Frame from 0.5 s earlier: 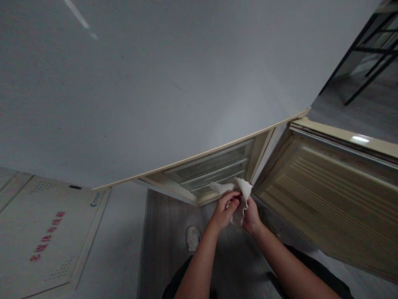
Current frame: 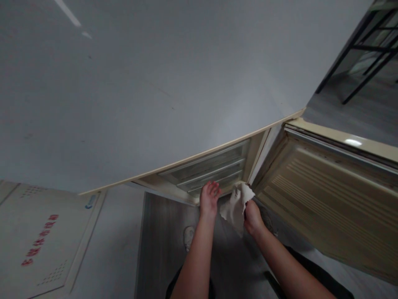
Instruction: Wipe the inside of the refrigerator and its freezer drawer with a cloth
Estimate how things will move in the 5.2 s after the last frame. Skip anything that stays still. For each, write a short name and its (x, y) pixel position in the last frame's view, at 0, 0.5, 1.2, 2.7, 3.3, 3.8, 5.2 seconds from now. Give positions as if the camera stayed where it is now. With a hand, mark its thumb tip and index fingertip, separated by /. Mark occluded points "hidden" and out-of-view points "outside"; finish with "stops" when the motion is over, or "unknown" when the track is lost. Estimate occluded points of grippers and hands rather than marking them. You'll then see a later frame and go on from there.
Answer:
white cloth: hidden hidden (233, 206) (229, 207) (217, 213) (209, 211) (194, 201)
white freezer drawer with clear front: (211, 180) (213, 179) (216, 186) (221, 193) (222, 195) (222, 195) (217, 198)
left hand: (209, 183)/(211, 183) (201, 181)/(204, 180) (213, 198)/(214, 201) (220, 227)/(224, 224) (221, 231)/(225, 229) (225, 234)/(226, 225) (196, 220)/(193, 205)

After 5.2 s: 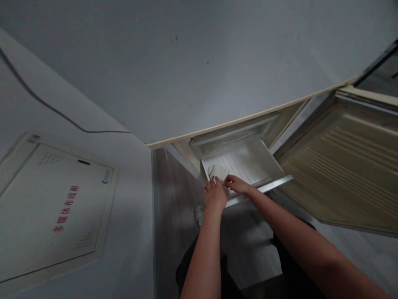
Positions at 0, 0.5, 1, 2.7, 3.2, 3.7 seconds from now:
white cloth: (217, 174) (219, 173) (220, 174) (242, 170) (211, 171) (245, 161)
left hand: (223, 189)/(217, 177) (223, 188)/(222, 182) (221, 192)/(220, 184) (249, 181)/(248, 176) (221, 188)/(210, 178) (216, 192)/(212, 182)
right hand: (226, 184)/(224, 185) (225, 194)/(224, 194) (225, 200)/(226, 200) (237, 182)/(232, 181) (209, 179)/(206, 166) (246, 166)/(246, 151)

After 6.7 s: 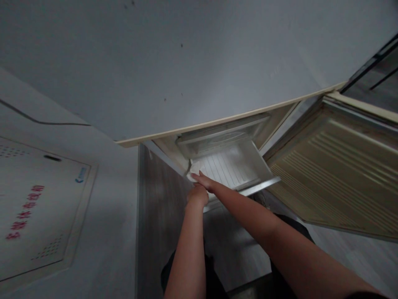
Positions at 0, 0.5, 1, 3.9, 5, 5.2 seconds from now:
white cloth: (193, 173) hidden hidden (263, 168) (212, 201) (216, 201)

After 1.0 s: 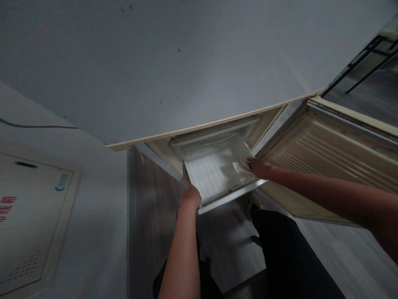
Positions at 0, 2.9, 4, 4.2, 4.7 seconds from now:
white cloth: hidden (256, 168) (208, 203) (211, 203) (252, 176)

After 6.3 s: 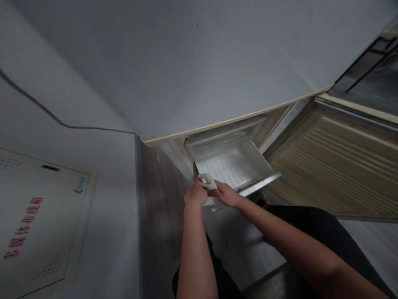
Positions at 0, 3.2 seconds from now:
white cloth: (207, 182) (232, 177)
white freezer drawer with clear front: (233, 169) (233, 160)
right hand: (211, 189)/(207, 188) (237, 172)/(232, 169)

